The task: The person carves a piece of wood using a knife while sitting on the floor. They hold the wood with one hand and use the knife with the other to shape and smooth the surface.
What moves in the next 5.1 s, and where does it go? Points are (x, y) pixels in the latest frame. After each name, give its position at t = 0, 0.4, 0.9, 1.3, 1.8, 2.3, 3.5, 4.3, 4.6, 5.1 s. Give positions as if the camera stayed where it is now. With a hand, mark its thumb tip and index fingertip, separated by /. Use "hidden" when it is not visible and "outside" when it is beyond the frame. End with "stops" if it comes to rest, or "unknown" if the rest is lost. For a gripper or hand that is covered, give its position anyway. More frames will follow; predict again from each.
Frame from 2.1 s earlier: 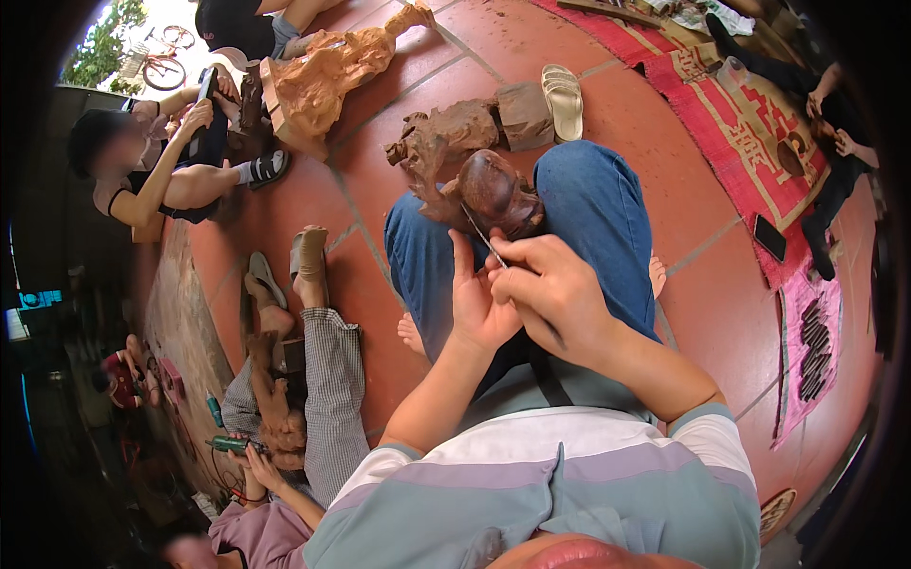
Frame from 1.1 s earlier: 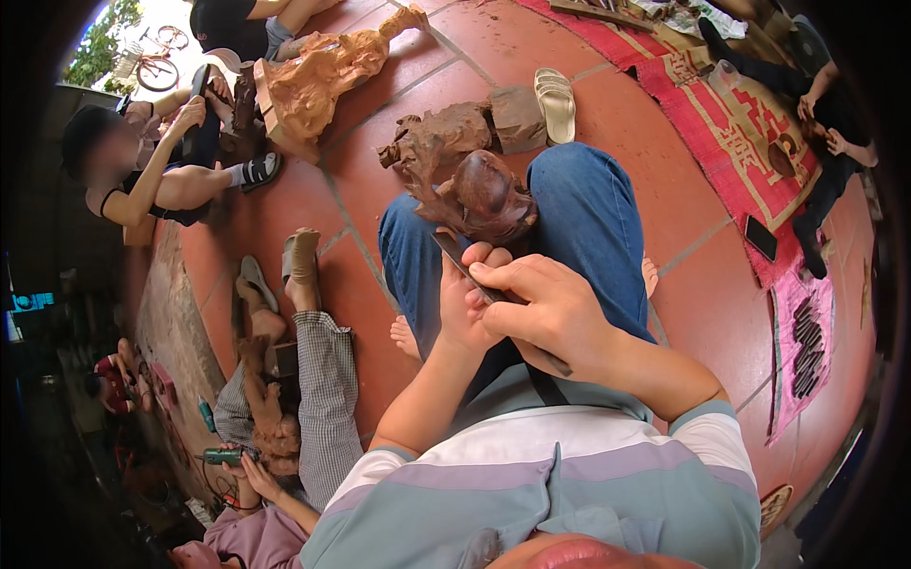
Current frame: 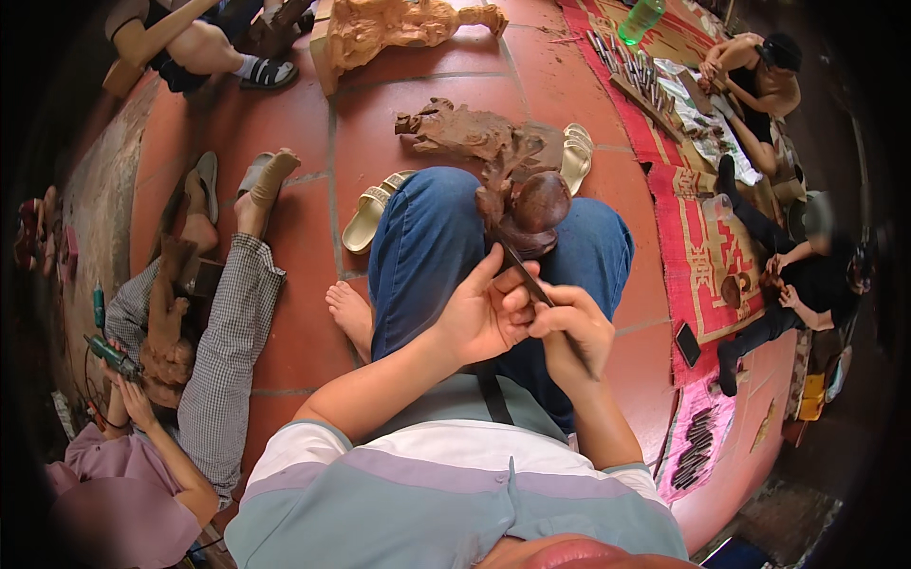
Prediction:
flat metal carving knife: (544, 302) (611, 309) (611, 300) (630, 257) (608, 292) (634, 278) (527, 244) (522, 235) (616, 239) (689, 310)
dark reddish-brown wooden figurine: (527, 211) (527, 211) (527, 211) (510, 213) (508, 212) (513, 218) (501, 158) (489, 151) (493, 170) (493, 223)
left hand: (485, 245)/(531, 265) (522, 294)/(527, 273) (507, 217)/(501, 149) (501, 253)/(462, 157) (494, 257)/(471, 177) (492, 186)/(474, 121) (470, 92)/(472, 86) (458, 86)/(459, 84) (474, 123)/(448, 93) (457, 151)/(463, 150)
right hand: (533, 314)/(533, 323) (606, 320)/(617, 317) (598, 292)/(596, 272) (577, 235)/(576, 221) (560, 258)/(557, 251) (602, 251)/(608, 241) (507, 211)/(526, 217) (503, 216)/(517, 221) (594, 221)/(603, 208) (700, 303)/(700, 264)

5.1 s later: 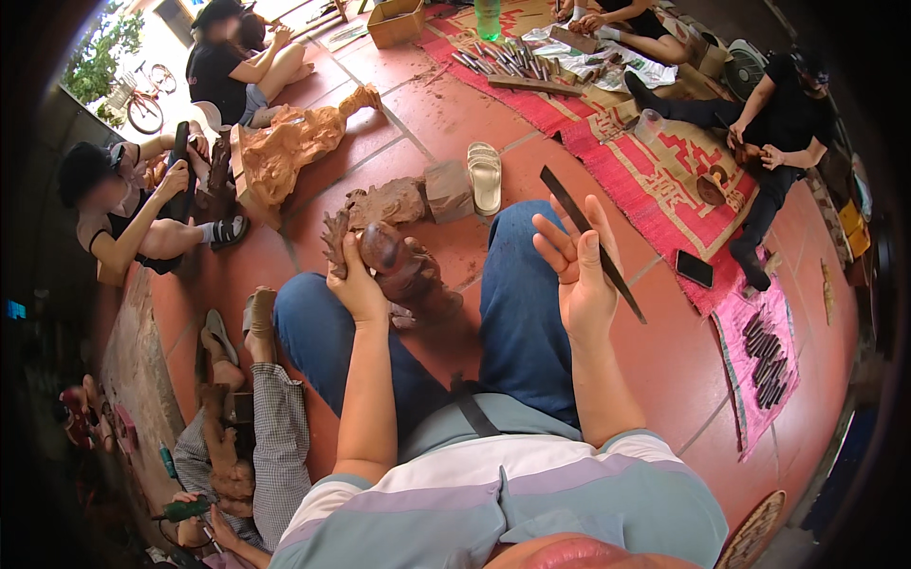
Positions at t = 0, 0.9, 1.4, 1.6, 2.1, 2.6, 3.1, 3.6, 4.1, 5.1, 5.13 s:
flat metal carving knife: (594, 245) (660, 328) (581, 288) (599, 284) (563, 288) (570, 294) (613, 309) (532, 282) (535, 270) (578, 265) (576, 268)
dark reddish-brown wooden figurine: (406, 273) (464, 331) (499, 337) (511, 336) (473, 320) (493, 317) (487, 307) (469, 307) stops
left hand: (344, 237)/(353, 232) (475, 273)/(475, 266) (545, 254)/(542, 268) (554, 258)/(545, 275) (536, 270)/(517, 276) (535, 268)/(521, 282) (492, 302)/(498, 286) (546, 367)/(527, 319) (532, 361)/(515, 305) (560, 351)/(540, 289) (559, 355)/(535, 294)
right hand: (594, 231)/(582, 195) (674, 327)/(653, 272) (576, 259)/(574, 232) (600, 265)/(598, 240) (557, 267)/(550, 252) (565, 273)/(564, 252) (590, 300)/(592, 294) (518, 299)/(518, 289) (518, 288)/(516, 283) (544, 283)/(545, 282) (539, 289)/(540, 286)

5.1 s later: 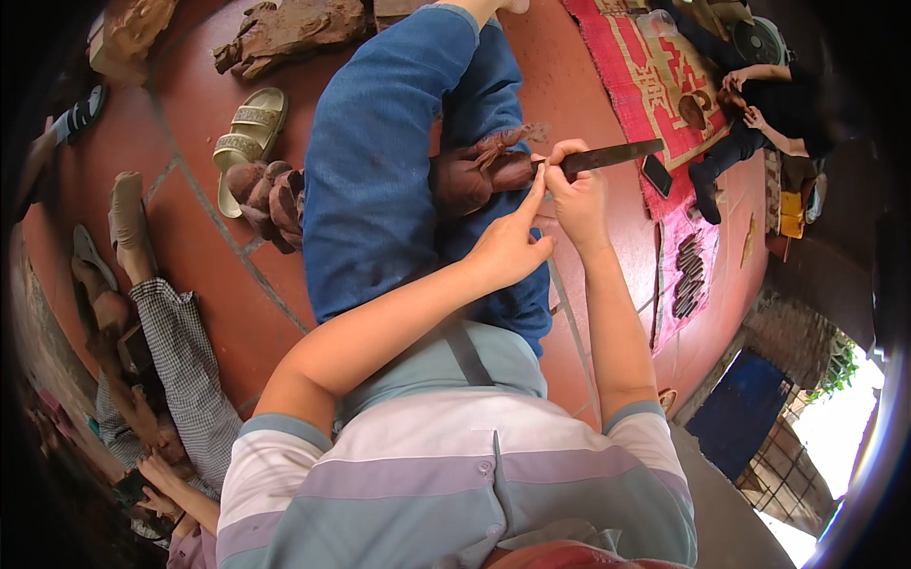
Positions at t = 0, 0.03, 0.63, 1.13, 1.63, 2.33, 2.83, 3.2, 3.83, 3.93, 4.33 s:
flat metal carving knife: (595, 158) (592, 160) (578, 125) (526, 135) (572, 119) (575, 117) (522, 123) (625, 149) (583, 132) (584, 131) (555, 122)
left hand: (541, 247)/(526, 165) (541, 253)/(520, 170) (546, 239)/(523, 166) (549, 251)/(513, 174) (547, 243)/(527, 168) (545, 241)/(524, 162) (539, 253)/(520, 179) (527, 270)/(539, 226) (336, 121)/(353, 94) (346, 128)/(368, 107) (345, 122)/(366, 106)
right hand: (542, 163)/(544, 163) (535, 169)/(537, 167) (531, 153)/(526, 147) (516, 158)/(513, 151) (532, 149)/(528, 144) (536, 144)/(529, 139) (513, 155)/(509, 147) (578, 148)/(577, 141) (546, 150)/(546, 148) (539, 154)/(540, 153) (525, 148)/(525, 147)

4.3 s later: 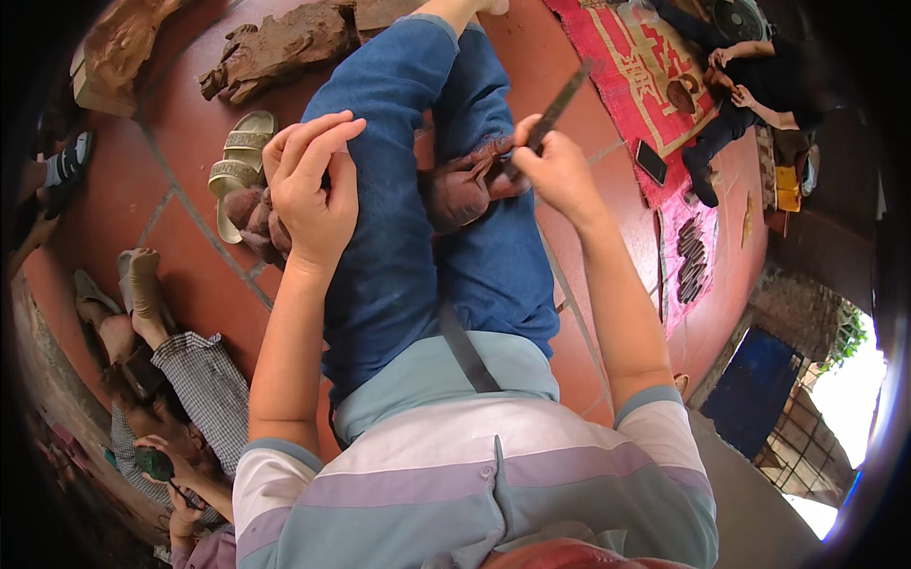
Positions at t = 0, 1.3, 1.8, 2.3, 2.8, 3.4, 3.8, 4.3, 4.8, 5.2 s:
flat metal carving knife: (547, 121) (555, 121) (497, 126) (530, 142) (546, 127) (572, 135) (566, 162) (508, 143) (574, 134) (549, 134)
right hand: (520, 150)/(520, 148) (519, 146)/(520, 144) (500, 158)/(493, 155) (509, 163)/(509, 160) (518, 157)/(512, 153) (531, 156)/(530, 155) (522, 167)/(522, 163) (492, 169)/(491, 165) (527, 153)/(525, 150) (511, 156)/(513, 154)

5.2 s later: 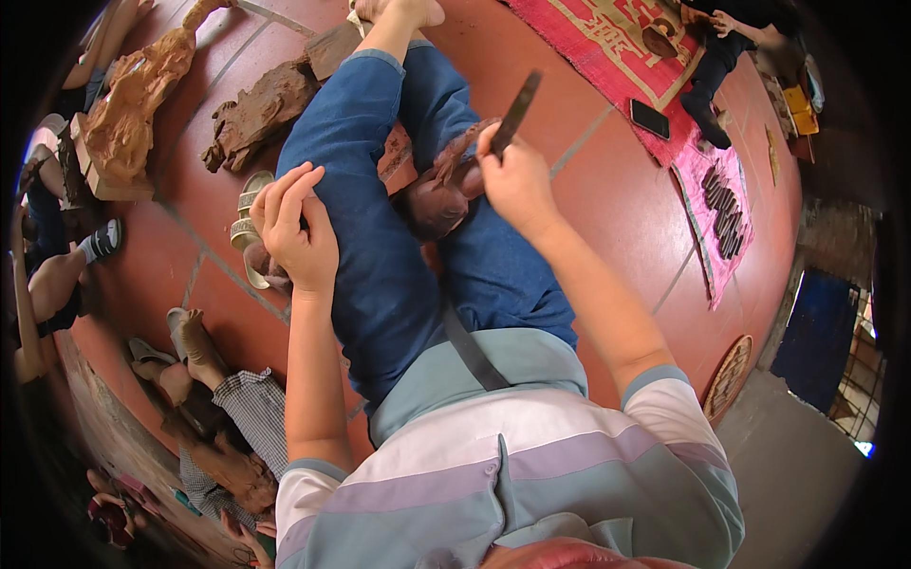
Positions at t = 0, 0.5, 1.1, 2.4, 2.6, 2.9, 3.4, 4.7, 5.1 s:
flat metal carving knife: (511, 121) (491, 193) (524, 166) (583, 191) (536, 212) (550, 185) (544, 190) (569, 177) (550, 179)
left hand: (307, 189)/(319, 170) (304, 191)/(318, 172) (303, 188)/(317, 169) (526, 282)/(552, 245) (546, 310)/(567, 248) (565, 284)/(576, 219) (549, 278)/(561, 223) (562, 278)/(572, 211) (555, 283)/(565, 222)
right hand: (481, 154)/(482, 151) (469, 184)/(471, 183) (480, 172)/(482, 170) (538, 171)/(537, 166) (497, 200)/(497, 196) (504, 193)/(505, 187) (500, 190)/(502, 186) (513, 172)/(524, 183) (495, 183)/(504, 181)

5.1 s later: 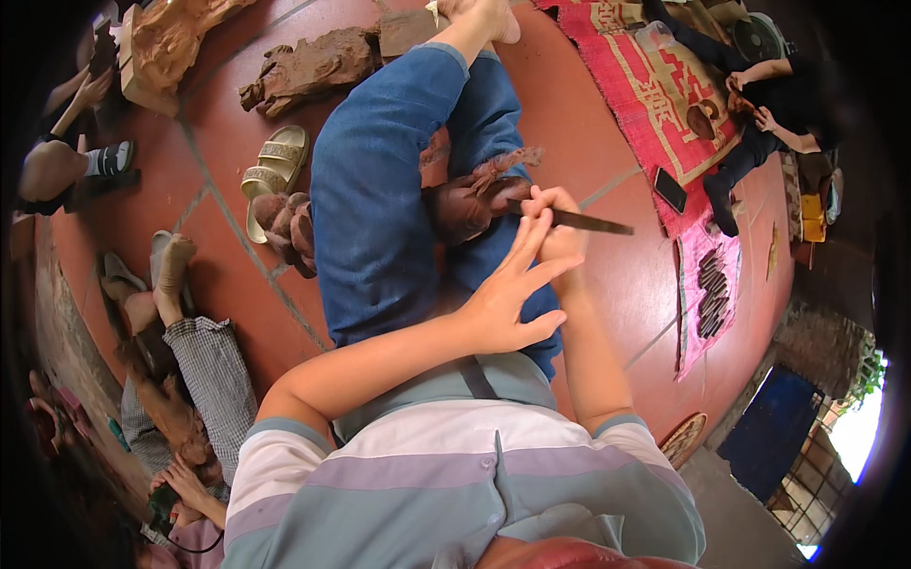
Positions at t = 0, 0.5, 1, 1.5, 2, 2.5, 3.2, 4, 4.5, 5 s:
flat metal carving knife: (572, 219) (559, 199) (586, 191) (550, 183) (583, 201) (523, 232) (521, 223) (551, 197) (525, 204) (558, 202)
left hand: (554, 316)/(580, 262) (554, 299)/(576, 256) (563, 292)/(587, 236) (555, 295)/(574, 238) (559, 301)/(586, 251) (538, 321)/(565, 283) (536, 313)/(561, 282) (540, 305)/(565, 277) (533, 303)/(557, 272) (544, 306)/(571, 277)
right hand: (520, 208)/(530, 209) (518, 198)/(525, 201) (528, 185)/(537, 190) (511, 189)/(518, 191) (529, 195)/(535, 199) (505, 217)/(507, 219) (504, 214)/(505, 212) (509, 206)/(513, 205) (501, 206)/(508, 203) (514, 204)/(521, 205)

